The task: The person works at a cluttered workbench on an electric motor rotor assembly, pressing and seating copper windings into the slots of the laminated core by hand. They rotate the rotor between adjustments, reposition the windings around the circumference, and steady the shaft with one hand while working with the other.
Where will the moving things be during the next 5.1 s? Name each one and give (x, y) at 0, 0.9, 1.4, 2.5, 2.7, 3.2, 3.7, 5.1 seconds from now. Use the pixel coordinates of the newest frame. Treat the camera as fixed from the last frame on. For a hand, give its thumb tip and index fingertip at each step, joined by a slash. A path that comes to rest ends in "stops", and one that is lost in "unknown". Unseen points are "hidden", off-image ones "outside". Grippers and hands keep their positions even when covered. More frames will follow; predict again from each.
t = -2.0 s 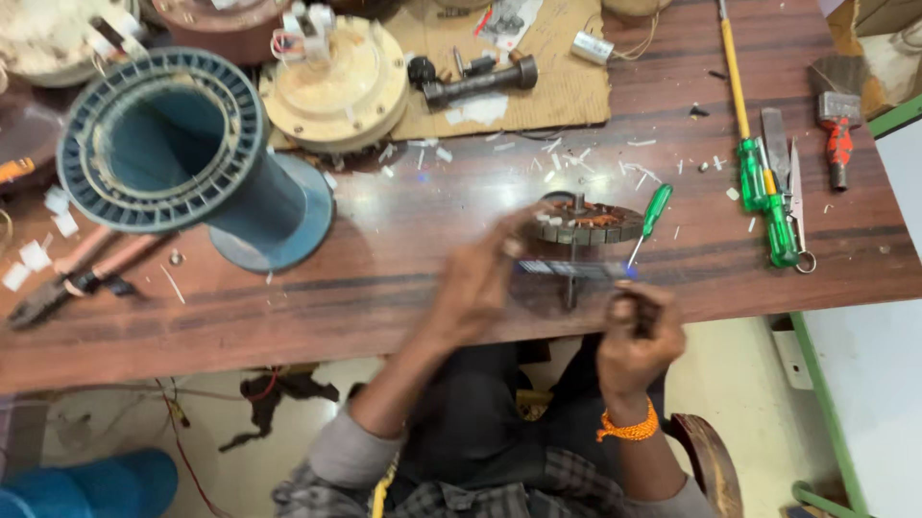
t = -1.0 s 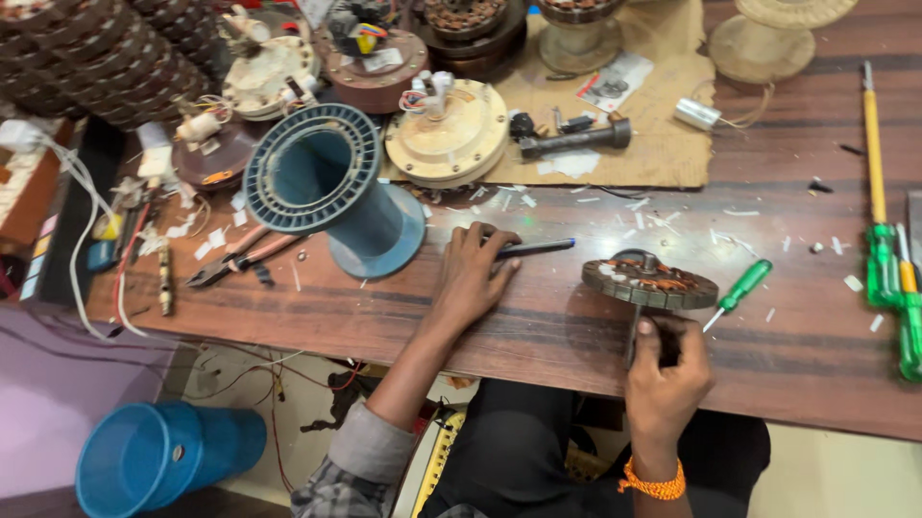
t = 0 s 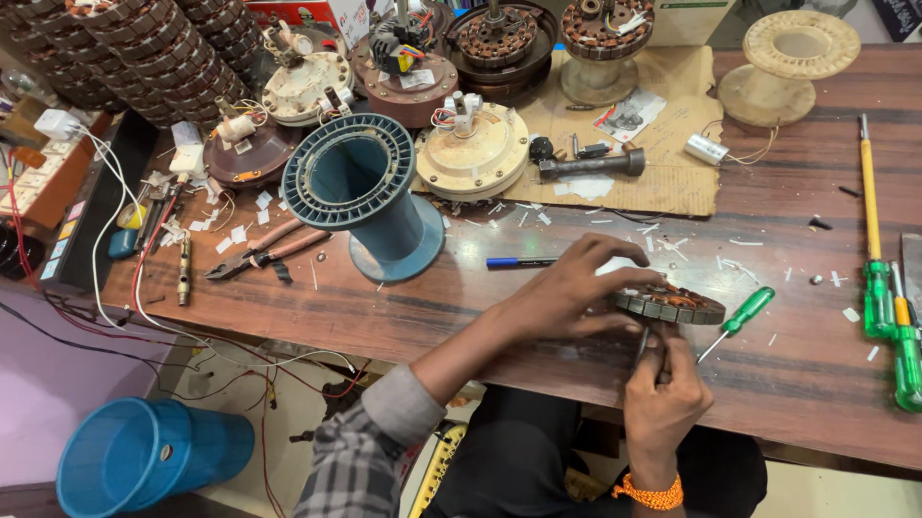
left hand: (633, 331)/(657, 281) (640, 337)/(674, 298) (638, 337)/(666, 298) (653, 304)/(681, 270) (657, 300)/(680, 283) (643, 340)/(669, 303) (642, 338)/(652, 305) (674, 295)/(671, 213)
right hand: (655, 340)/(658, 322) (697, 371)/(690, 364) (705, 323)/(715, 321) (657, 327)/(677, 320) (647, 336)/(664, 333) (735, 389)/(742, 383) (715, 324)/(729, 323) (683, 276)/(709, 270)

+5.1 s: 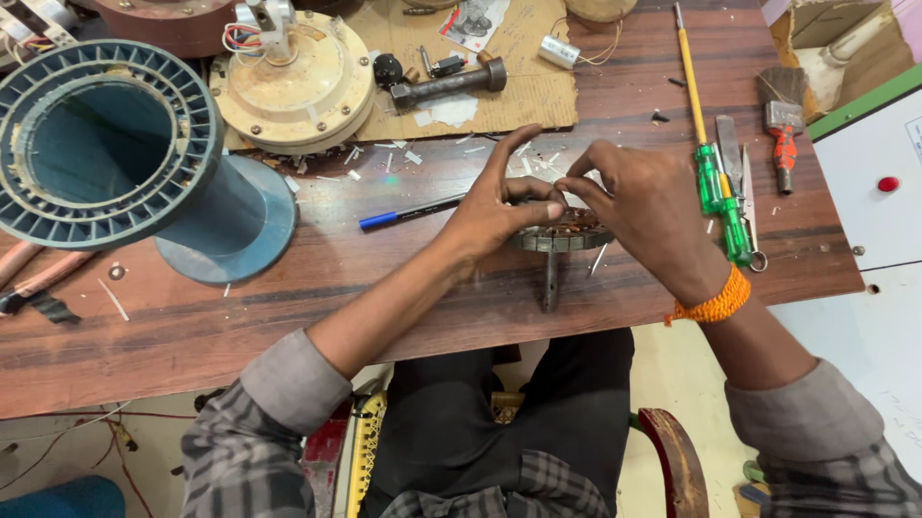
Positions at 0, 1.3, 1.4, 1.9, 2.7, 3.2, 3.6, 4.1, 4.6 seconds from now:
left hand: (559, 213)/(538, 126) (535, 257)/(557, 225) (537, 255)/(558, 224) (556, 215)/(544, 171) (557, 226)/(572, 200) (550, 227)/(563, 208) (552, 226)/(561, 215) (555, 269)/(567, 208) (534, 253)/(549, 226)
right hand: (564, 192)/(585, 182) (618, 249)/(626, 245) (610, 241)/(621, 234) (564, 198)/(580, 189) (562, 241)/(579, 233) (565, 263)/(572, 254) (561, 265)/(561, 259) (582, 296)/(582, 287) (604, 268)/(611, 264)

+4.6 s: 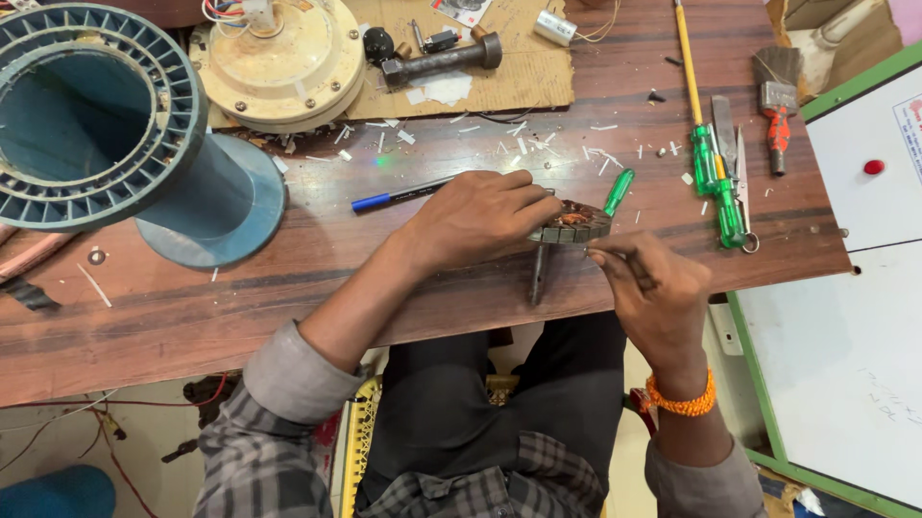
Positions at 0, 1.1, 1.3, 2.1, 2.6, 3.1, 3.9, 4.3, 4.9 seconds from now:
left hand: (530, 235)/(545, 207) (559, 205)/(546, 128) (550, 220)/(581, 172) (552, 260)/(572, 213) (547, 259)/(560, 221) (548, 190)/(525, 126) (555, 220)/(569, 199) (554, 262)/(581, 208) (541, 251)/(558, 211)
right hand: (600, 249)/(607, 245) (565, 177)/(587, 171) (572, 231)/(588, 219) (625, 268)/(629, 265) (601, 215)/(612, 214) (559, 185)/(581, 181) (568, 264)/(581, 261) (595, 281)/(599, 275) (584, 209)/(596, 208)

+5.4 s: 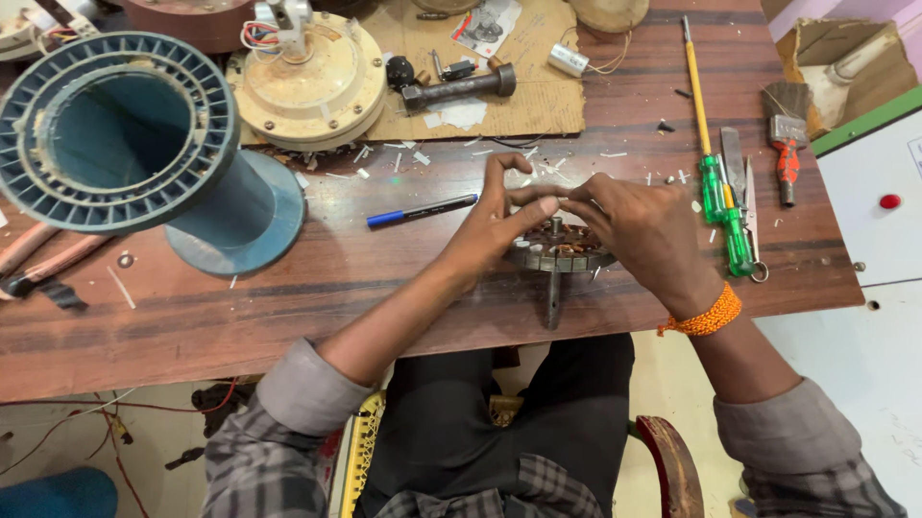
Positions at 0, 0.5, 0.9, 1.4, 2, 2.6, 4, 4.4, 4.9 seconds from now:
left hand: (554, 203)/(529, 164) (563, 253)/(570, 223) (557, 285)/(576, 242) (544, 277)/(574, 239) (549, 275)/(575, 239) (556, 271)/(564, 217) (564, 282)/(599, 219) (553, 279)/(583, 238) (559, 274)/(580, 233)
right hand: (564, 206)/(588, 200) (575, 266)/(589, 253) (549, 312)/(552, 306) (625, 277)/(632, 273) (607, 240)/(618, 234) (571, 187)/(586, 180) (593, 328)/(603, 324) (643, 276)/(650, 277) (599, 233)/(609, 230)

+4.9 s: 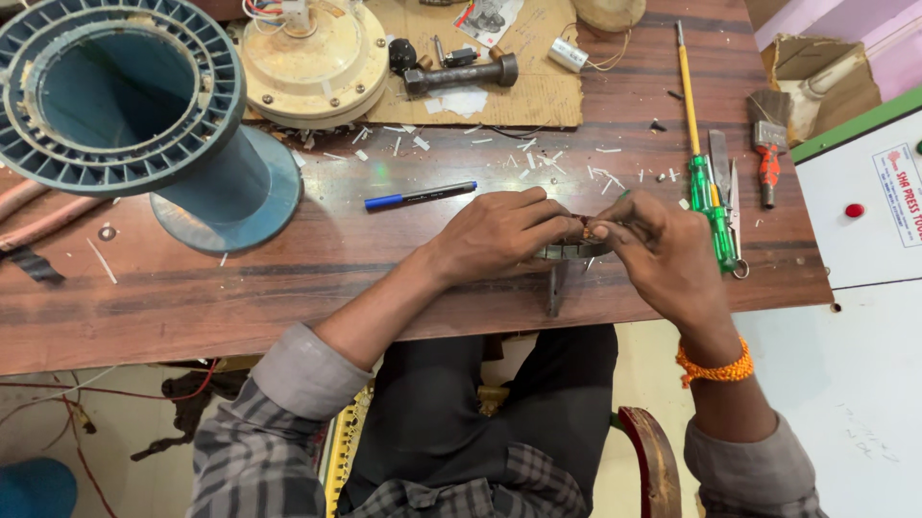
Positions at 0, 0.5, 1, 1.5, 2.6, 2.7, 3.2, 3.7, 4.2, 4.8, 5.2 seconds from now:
left hand: (554, 264)/(577, 224) (550, 254)/(559, 234) (559, 189)/(522, 126) (568, 220)/(583, 146) (553, 263)/(569, 229) (553, 263)/(569, 228) (565, 232)/(558, 191) (568, 210)/(566, 133) (568, 268)/(595, 197) (552, 260)/(583, 224) (554, 259)/(571, 228)
right hand: (595, 225)/(605, 222) (586, 173)/(604, 172) (574, 173)/(594, 174) (591, 218)/(606, 208) (618, 233)/(627, 232) (614, 226)/(621, 225) (574, 182)/(582, 174) (579, 205)/(594, 194) (566, 301)/(573, 296) (620, 245)/(626, 243) (614, 235)/(621, 237)

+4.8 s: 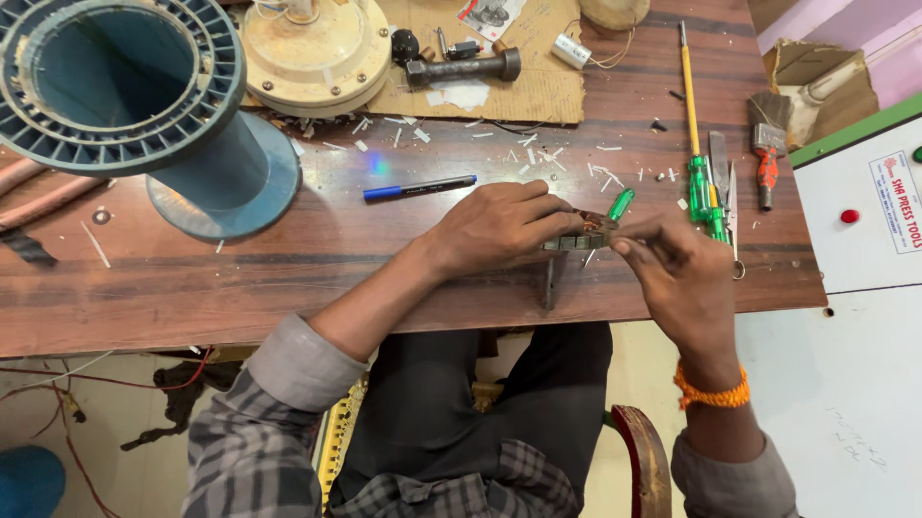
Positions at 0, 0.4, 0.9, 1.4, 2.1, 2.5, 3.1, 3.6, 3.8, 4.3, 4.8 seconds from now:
left hand: (550, 257)/(581, 221) (552, 255)/(569, 225) (562, 204)/(551, 153) (562, 206)/(570, 141) (574, 276)/(598, 199) (554, 257)/(585, 221) (551, 253)/(564, 204) (568, 212)/(531, 117) (575, 215)/(543, 108) (550, 218)/(587, 162) (554, 226)/(583, 174)
right hand: (618, 243)/(624, 241) (612, 233)/(619, 235) (568, 170)/(581, 166) (577, 221)/(592, 212) (579, 281)/(588, 282) (635, 278)/(635, 272) (586, 185)/(596, 182) (569, 183)/(588, 178) (571, 178)/(590, 173) (562, 236)/(578, 227) (542, 283)/(547, 279)

